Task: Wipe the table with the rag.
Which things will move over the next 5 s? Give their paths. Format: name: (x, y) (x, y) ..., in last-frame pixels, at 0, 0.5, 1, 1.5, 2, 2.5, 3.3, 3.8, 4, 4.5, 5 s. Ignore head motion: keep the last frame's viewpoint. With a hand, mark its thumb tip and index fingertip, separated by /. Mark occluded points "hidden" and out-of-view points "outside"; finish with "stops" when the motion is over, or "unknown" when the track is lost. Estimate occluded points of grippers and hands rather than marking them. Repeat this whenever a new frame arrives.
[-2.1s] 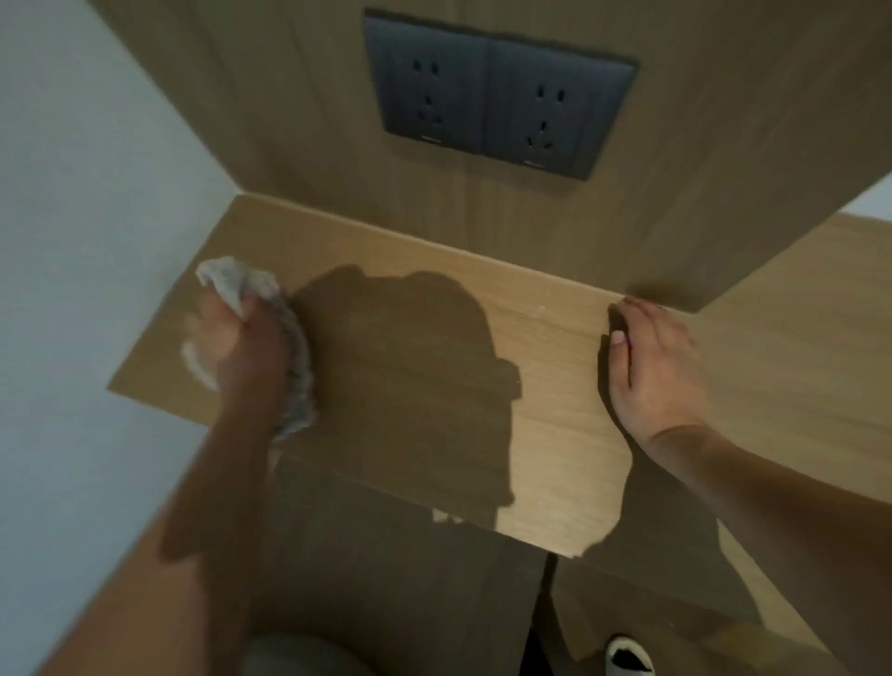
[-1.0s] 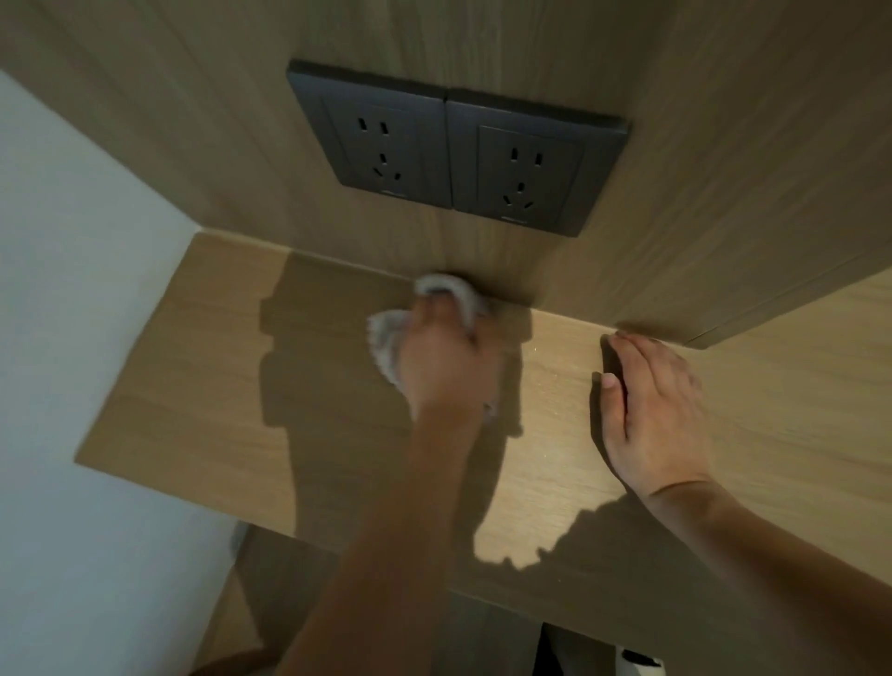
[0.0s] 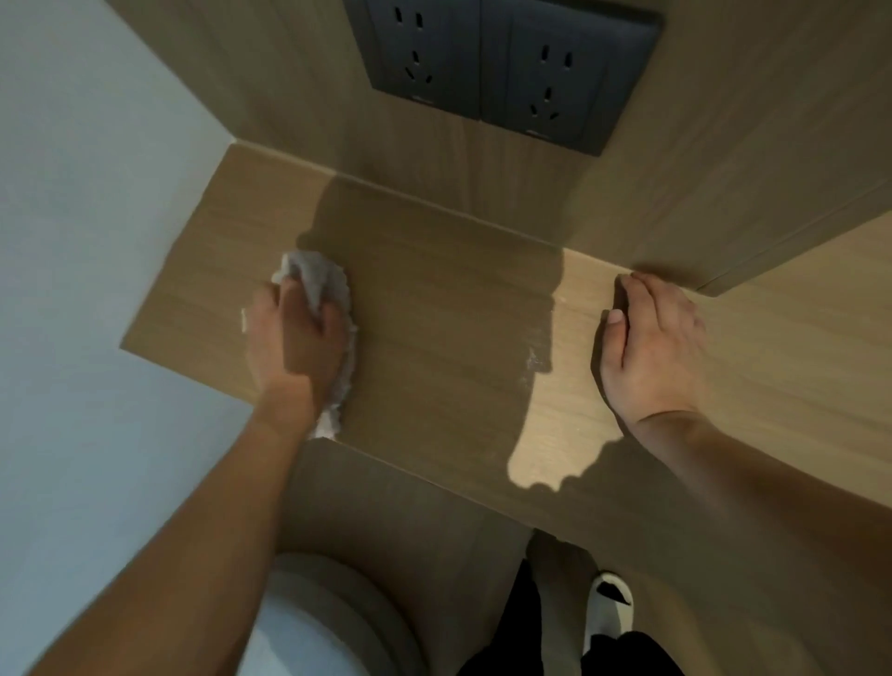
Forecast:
light gray rag: (307, 332) (428, 420) (388, 304) (653, 347) (450, 359) (678, 522) (677, 424) (872, 590) (807, 536) outside (879, 404)
left hand: (327, 294)/(307, 286) (453, 391)/(414, 375) (392, 255)/(355, 254) (703, 318)/(656, 308) (465, 333)/(453, 339) (694, 474)/(661, 458) (709, 400)/(674, 373) outside/(882, 556) (833, 497)/(823, 507) outside outside/(877, 363)
right hand: (622, 311)/(633, 279) (662, 330)/(661, 292) (790, 379)/(799, 347) (793, 377)/(796, 344) (790, 373)/(797, 343) outside outside outside outside outside outside

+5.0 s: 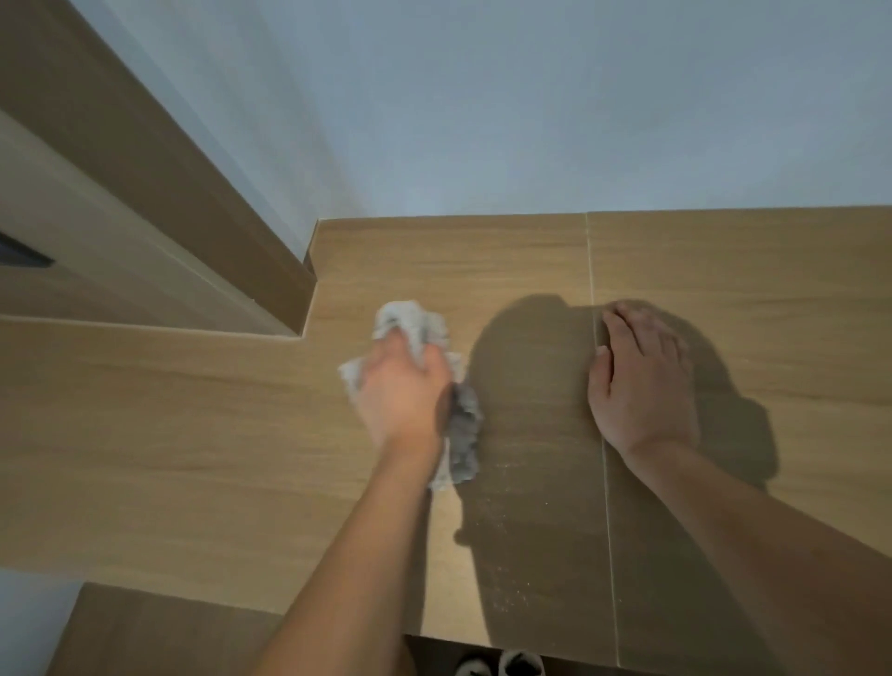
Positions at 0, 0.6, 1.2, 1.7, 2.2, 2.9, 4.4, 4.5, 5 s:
light gray rag: (415, 386) (414, 270) (437, 285) (525, 245) (444, 264) (515, 322) (384, 426) (351, 446) (393, 517)
left hand: (417, 344)/(410, 354) (393, 232)/(365, 227) (462, 246)/(452, 239) (538, 231)/(554, 203) (460, 250)/(463, 232) (530, 287)/(542, 271) (387, 399)/(389, 380) (368, 425)/(354, 415) (397, 484)/(385, 460)
right hand: (605, 349)/(614, 316) (607, 347)/(615, 319) (608, 351)/(613, 320) (608, 349)/(612, 320) (610, 350)/(614, 320) (616, 338)/(635, 310) (734, 425)/(732, 380) (732, 420)/(730, 380) (735, 414)/(733, 377)

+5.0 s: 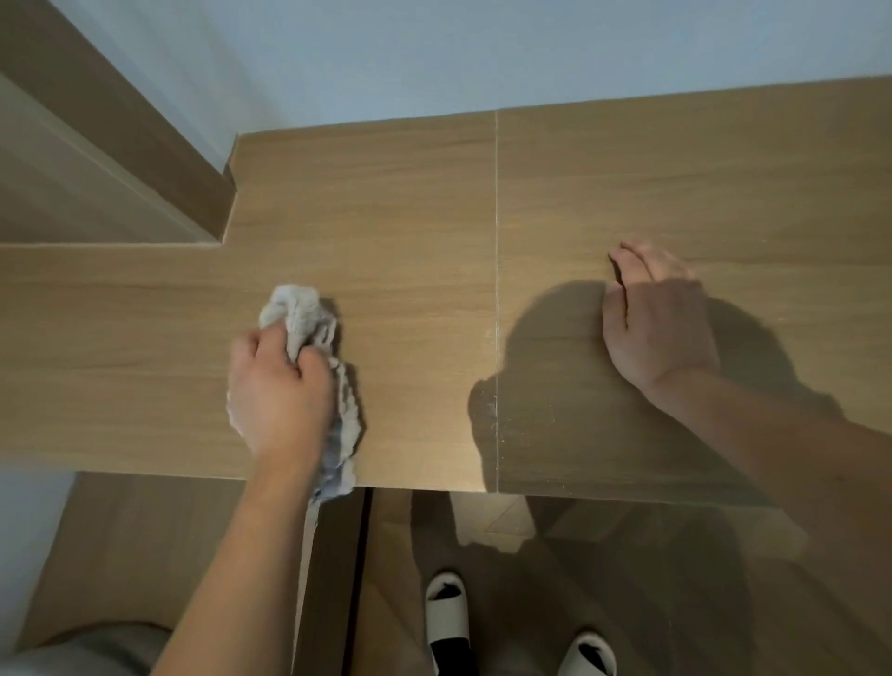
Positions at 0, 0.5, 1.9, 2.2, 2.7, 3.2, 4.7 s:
light gray rag: (302, 387) (381, 262) (578, 178) (571, 207) (527, 369) (497, 416) (434, 283)
left hand: (300, 352)/(296, 341) (376, 222)/(366, 211) (604, 161)/(606, 168) (604, 198)/(599, 201) (562, 374)/(554, 369) (518, 412)/(508, 386) (446, 230)/(413, 236)
right hand: (616, 279)/(621, 250) (618, 281)/(620, 254) (621, 285)/(616, 261) (622, 288)/(618, 262) (622, 286)/(617, 259) (622, 283)/(617, 256) (781, 279)/(770, 248)

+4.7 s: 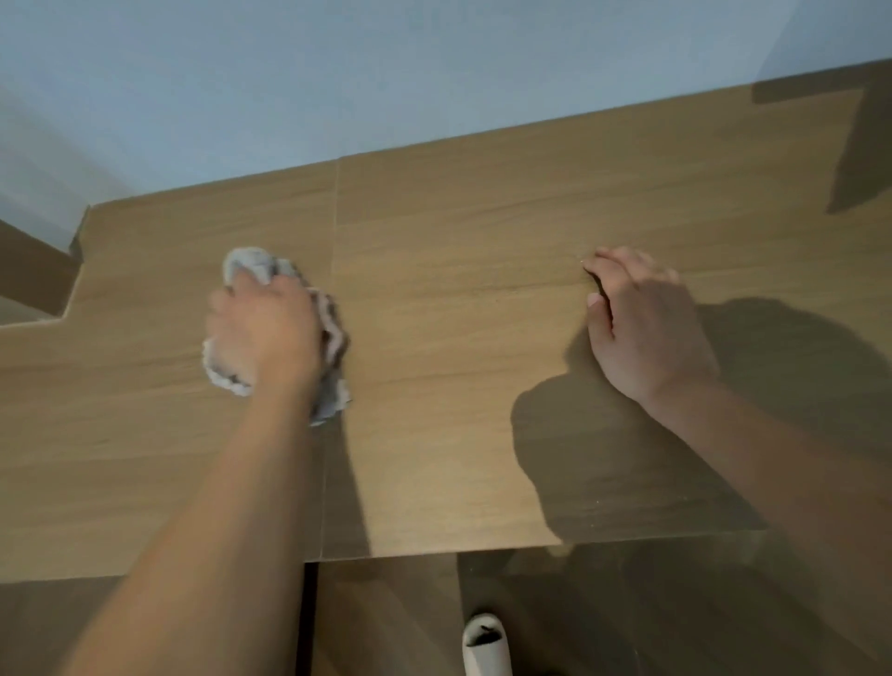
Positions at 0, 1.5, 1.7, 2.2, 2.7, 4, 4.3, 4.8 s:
light gray rag: (276, 334) (482, 197) (381, 208) (519, 195) (533, 178) (374, 330) (496, 283) (521, 176)
left hand: (273, 282)/(251, 290) (484, 139)/(470, 139) (362, 160)/(348, 174) (539, 163)/(511, 166) (559, 160)/(563, 142) (385, 290)/(344, 291) (514, 242)/(486, 230) (550, 151)/(540, 131)
right hand: (599, 295)/(592, 266) (597, 294)/(590, 268) (597, 298)/(592, 270) (607, 295)/(594, 268) (729, 270)/(713, 242) stops

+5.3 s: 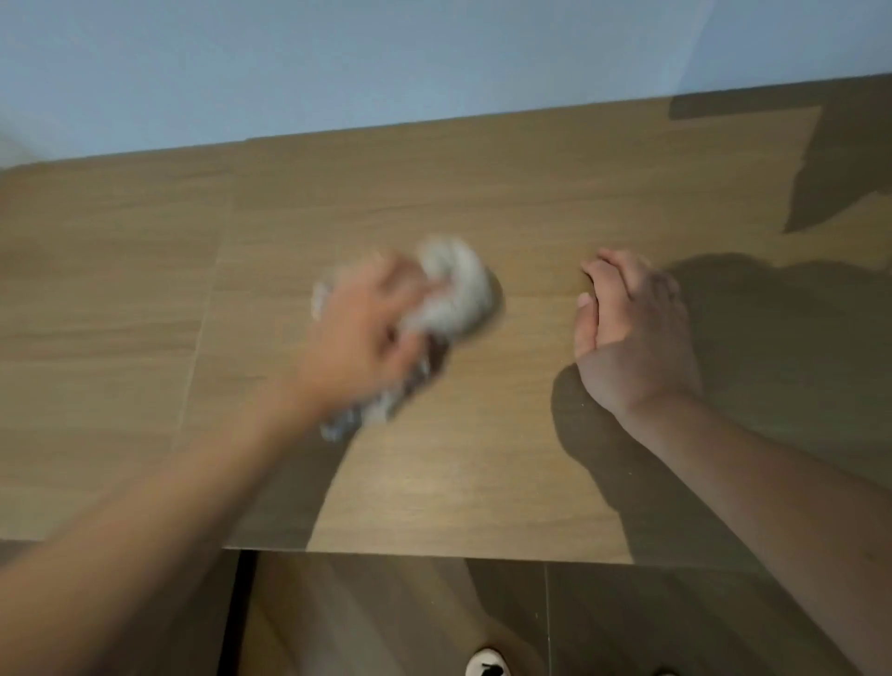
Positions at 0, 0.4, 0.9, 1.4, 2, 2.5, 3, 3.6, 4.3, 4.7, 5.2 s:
light gray rag: (411, 323) (430, 396) (239, 445) (372, 341) (419, 356) (442, 255) (515, 199) (654, 168) (594, 305) outside (772, 461)
left hand: (430, 322)/(440, 287) (460, 397)/(458, 367) (257, 406)/(221, 402) (385, 307)/(347, 302) (437, 321)/(391, 304) (449, 228)/(408, 214) (550, 152)/(497, 143) (693, 165)/(675, 154) (619, 273)/(589, 270) outside (811, 423)/(756, 392)
right hand: (593, 297)/(594, 267) (591, 297)/(592, 267) (743, 295)/(730, 259) (772, 305)/(765, 266) (783, 303)/(763, 267) (788, 310)/(764, 271) (793, 316)/(764, 277) (791, 316)/(766, 273) outside outside outside

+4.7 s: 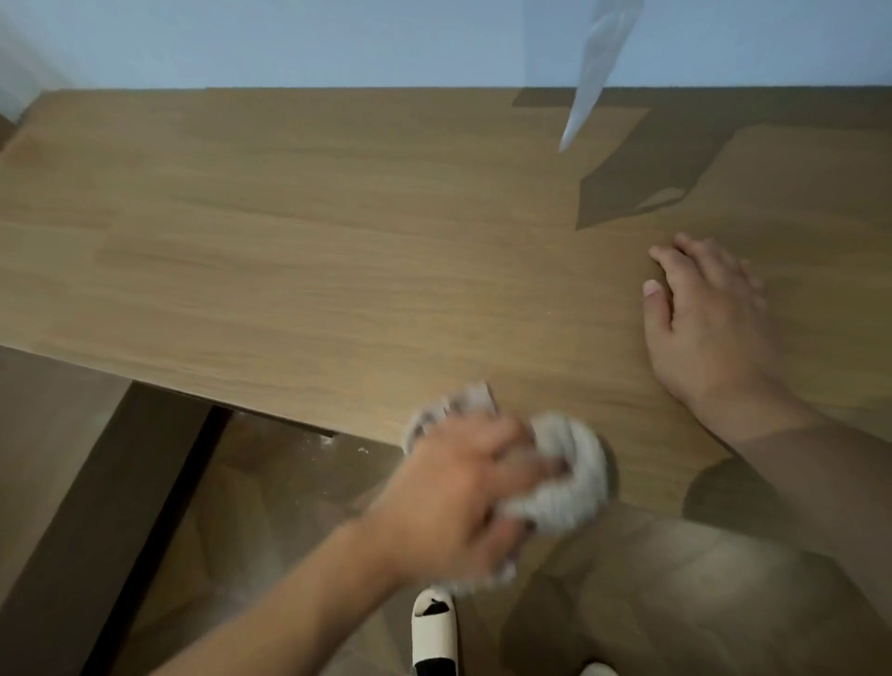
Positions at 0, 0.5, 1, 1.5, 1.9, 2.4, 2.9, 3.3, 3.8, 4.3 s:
light gray rag: (505, 477) (457, 371) (313, 261) (340, 186) (604, 174) (545, 195) (457, 260) (541, 252) (706, 534) (640, 351)
left hand: (529, 495)/(553, 457) (486, 341)/(471, 319) (314, 223)/(290, 229) (327, 139)/(306, 146) (648, 146)/(646, 134) (575, 179)/(588, 173) (486, 226)/(473, 228) (587, 203)/(568, 172) (726, 569)/(771, 536) (694, 328)/(672, 309)
right hand: (659, 282)/(664, 254) (676, 281)/(677, 248) (672, 282)/(675, 247) (673, 284)/(671, 255) (673, 289)/(675, 258) (677, 286)/(673, 254) (689, 275)/(682, 241) (824, 285)/(826, 248) (835, 289)/(825, 254) (836, 291)/(824, 255)

